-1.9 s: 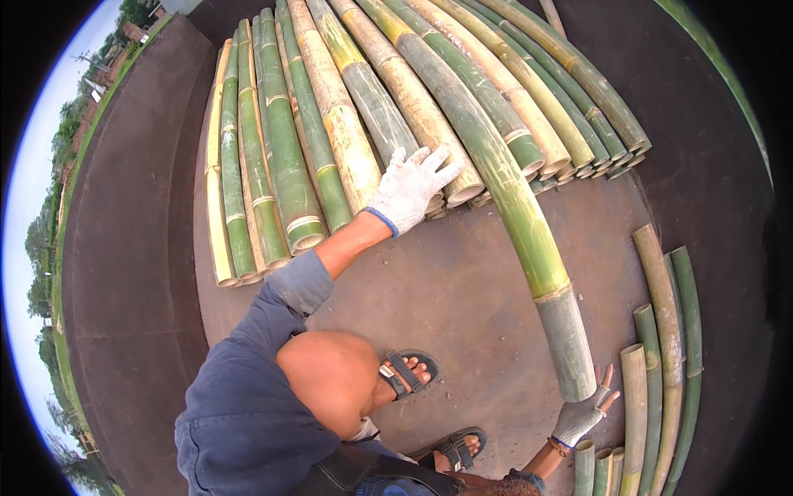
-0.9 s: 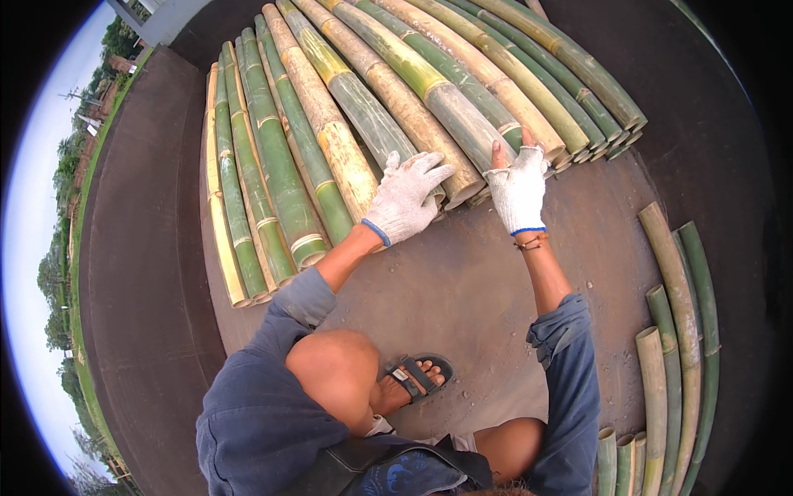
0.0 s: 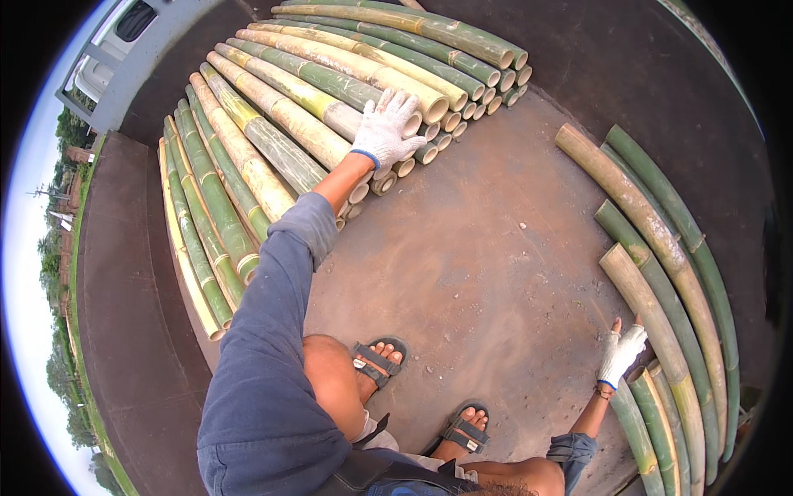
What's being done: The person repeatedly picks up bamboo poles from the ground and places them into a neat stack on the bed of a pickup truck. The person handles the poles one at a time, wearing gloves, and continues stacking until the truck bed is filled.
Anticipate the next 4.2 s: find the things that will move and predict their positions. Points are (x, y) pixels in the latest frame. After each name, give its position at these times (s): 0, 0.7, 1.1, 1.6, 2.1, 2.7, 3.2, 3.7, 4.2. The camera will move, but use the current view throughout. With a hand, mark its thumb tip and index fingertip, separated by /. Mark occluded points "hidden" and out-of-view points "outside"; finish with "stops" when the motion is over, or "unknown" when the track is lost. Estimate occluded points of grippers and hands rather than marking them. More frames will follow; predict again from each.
green bamboo pole with yellow patches: (638, 440) (545, 414) (394, 422) (507, 395) (505, 151) (445, 48) (401, 22) (391, 27) (401, 30)
left hand: (422, 128)/(413, 93) (385, 348)/(388, 307) (332, 306)/(340, 293) (308, 111)/(313, 122) (556, 202)/(560, 217) (481, 93)/(474, 102) (373, 104)/(346, 97) (376, 111)/(347, 105) (374, 110)/(345, 103)
right hand: (619, 318)/(641, 315) (555, 403)/(570, 378) (383, 374)/(389, 319) (584, 433)/(609, 397) (567, 301)/(593, 255) (609, 278)/(632, 238) (572, 108)/(595, 99) (498, 59)/(517, 68) (487, 49)/(515, 62)

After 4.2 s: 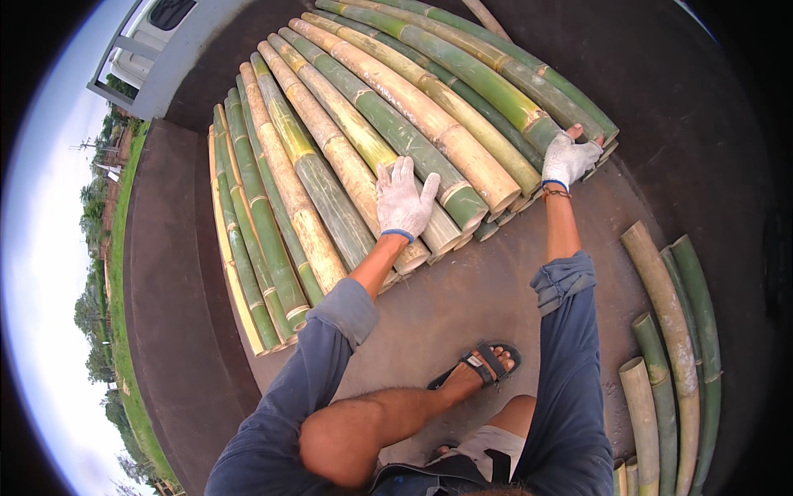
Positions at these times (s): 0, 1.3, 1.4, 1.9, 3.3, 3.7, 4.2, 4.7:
green bamboo pole with yellow patches: (477, 74) (427, 59) stops
mottled tan bamboo pole: (679, 353) (642, 292) (641, 299) (573, 380) (290, 318) (299, 318) (291, 330) (301, 299)
left hand: (437, 178)/(405, 157) (328, 394)/(324, 381) (314, 387)/(311, 375) (434, 397)/(440, 361) (259, 312)/(253, 298) (393, 353)/(409, 336) (334, 372)/(355, 359) (280, 315)/(276, 293)
right hand: (574, 116)/(601, 133) (641, 319)/(664, 290) (639, 325)/(664, 293) (577, 415)/(602, 389) (422, 379)/(432, 354) (323, 350)/(323, 320) (441, 486)/(482, 453) (323, 334)/(361, 314)

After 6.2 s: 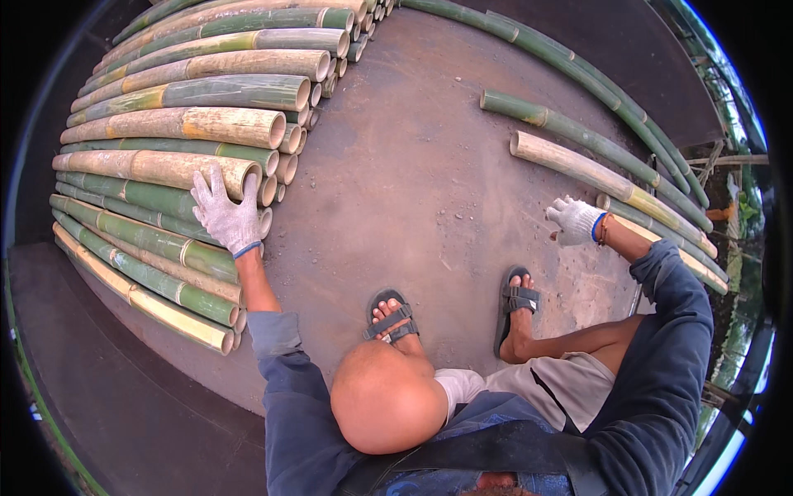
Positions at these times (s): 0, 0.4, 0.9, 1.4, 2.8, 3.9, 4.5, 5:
pale bamboo pole with yellow section: (619, 188) (619, 187) (576, 251) (420, 232) (279, 274) (155, 231) (137, 228) (137, 228)
green bamboo pole with cream stripe: (669, 254) (669, 254) (669, 254) (669, 254) hidden (663, 254) (627, 274) (428, 345)
left hand: (255, 177)/(214, 165) (297, 214)/(257, 198) (425, 233)/(427, 218) (236, 280)/(235, 265) (327, 255)/(332, 248) (248, 245)/(202, 239) (431, 280)/(399, 254) (260, 311)/(259, 301)
right hand: (555, 239)/(549, 216) (575, 177)/(579, 150) (509, 251)/(500, 215) (544, 195)/(538, 162) (504, 297)/(480, 278) (609, 243)/(613, 221) (561, 271)/(558, 241) (550, 277)/(536, 237)

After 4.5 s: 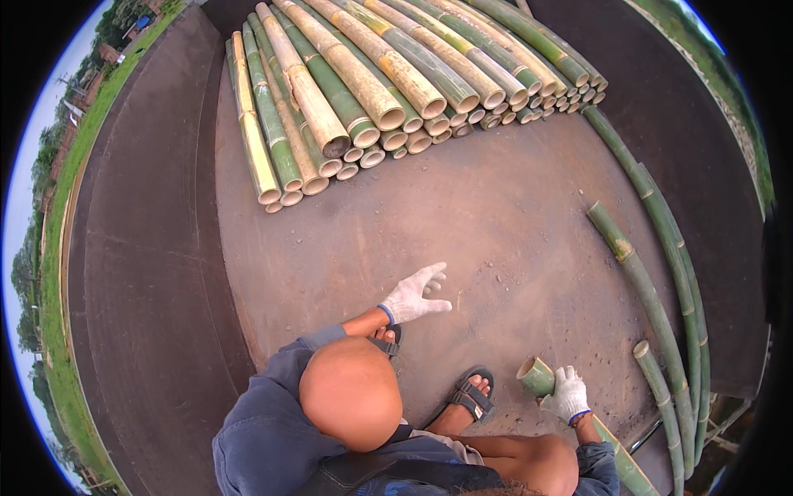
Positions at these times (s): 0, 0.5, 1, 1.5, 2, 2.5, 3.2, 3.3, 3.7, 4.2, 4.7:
green bamboo pole with cream stripe: (595, 434) (422, 286) (368, 212) (331, 182) (328, 190) (297, 155) (272, 107) (270, 98) stops
dark green bamboo pole with yellow joint: (660, 322) (660, 322) (660, 322) (660, 322) (660, 322) (660, 322) (642, 290) (647, 291) (647, 289) (580, 337) (456, 263)
left hand: (440, 300)/(436, 263) (316, 192)/(320, 194) (389, 236)/(396, 229) (310, 160)/(310, 170) (348, 191)/(331, 192) (375, 305)/(332, 258) (319, 182)/(303, 161) (310, 170)/(297, 150) (343, 198)/(330, 174) (471, 278)/(462, 262) (267, 173)/(259, 170)
right hand: (540, 402)/(558, 376) (529, 384)/(545, 341) (429, 265)/(444, 237) (480, 360)/(501, 329) (397, 302)/(417, 273) (350, 258)/(384, 246) (596, 255)/(612, 236) (613, 266)/(630, 245) (617, 264)/(627, 243) (509, 323)/(519, 296) (551, 363)/(568, 324)

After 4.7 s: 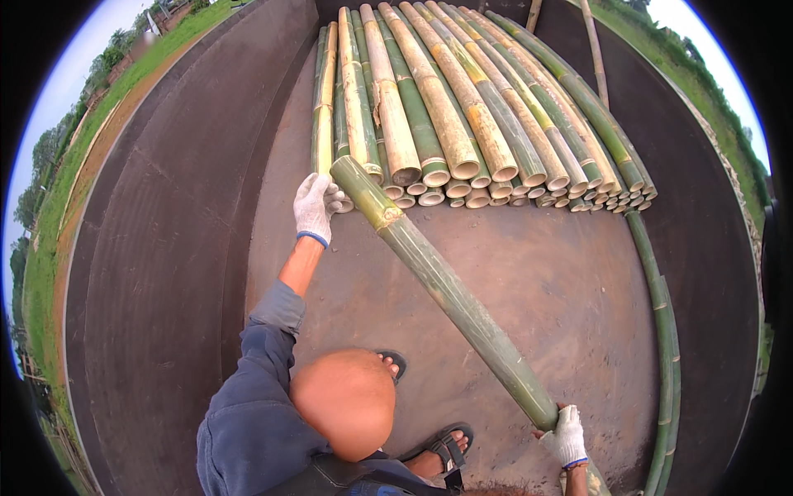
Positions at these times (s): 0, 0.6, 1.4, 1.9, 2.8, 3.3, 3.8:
dark green bamboo pole with yellow joint: (477, 322) (376, 261) (409, 198) (417, 183) (445, 174) (476, 210) (426, 101)
thick beige bamboo pole: hidden hidden hidden hidden (563, 470) (563, 470) (567, 453)
left hand: (335, 174)/(326, 168) (428, 297)/(436, 297) (428, 150)/(406, 145) (466, 345)/(475, 330) (469, 385)/(494, 386) (468, 369)/(494, 373) (443, 170)/(438, 122)
right hand: (530, 437)/(556, 407) (468, 370)/(491, 336) (476, 394)/(502, 369) (457, 220)/(471, 205) (514, 352)/(497, 344) (515, 392)/(511, 376) (534, 435)/(567, 415)

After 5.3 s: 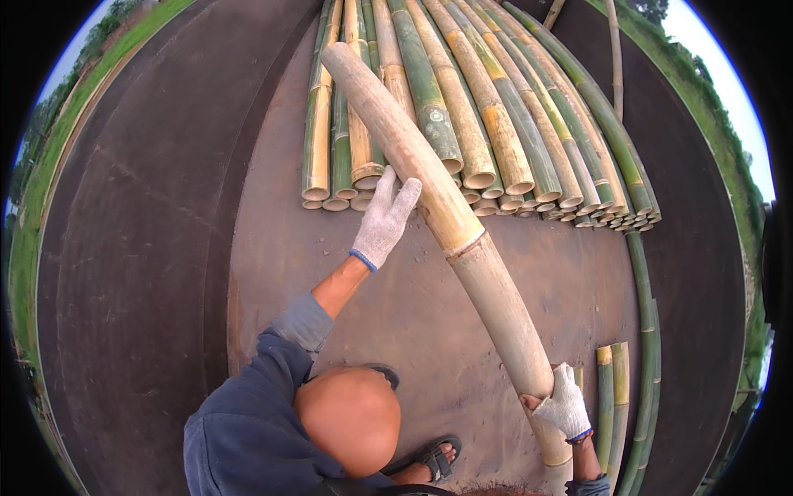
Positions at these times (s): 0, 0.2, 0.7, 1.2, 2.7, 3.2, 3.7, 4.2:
thick beige bamboo pole: (477, 267) (449, 242) (411, 221) (405, 210) (390, 165) (375, 79) (362, 65) (361, 34)
left hand: (417, 192)/(399, 173) (475, 298)/(458, 266) (406, 174)/(407, 178) (418, 235)/(403, 222) (416, 410)/(432, 402) (402, 206)/(396, 173) (382, 168)/(363, 138) (320, 409)/(290, 366)
right hand: (520, 401)/(550, 369) (479, 340)/(507, 312) (460, 448)/(458, 422) (425, 327)/(448, 311) (413, 324)/(402, 320) (480, 352)/(473, 336) (571, 439)/(573, 433) outside

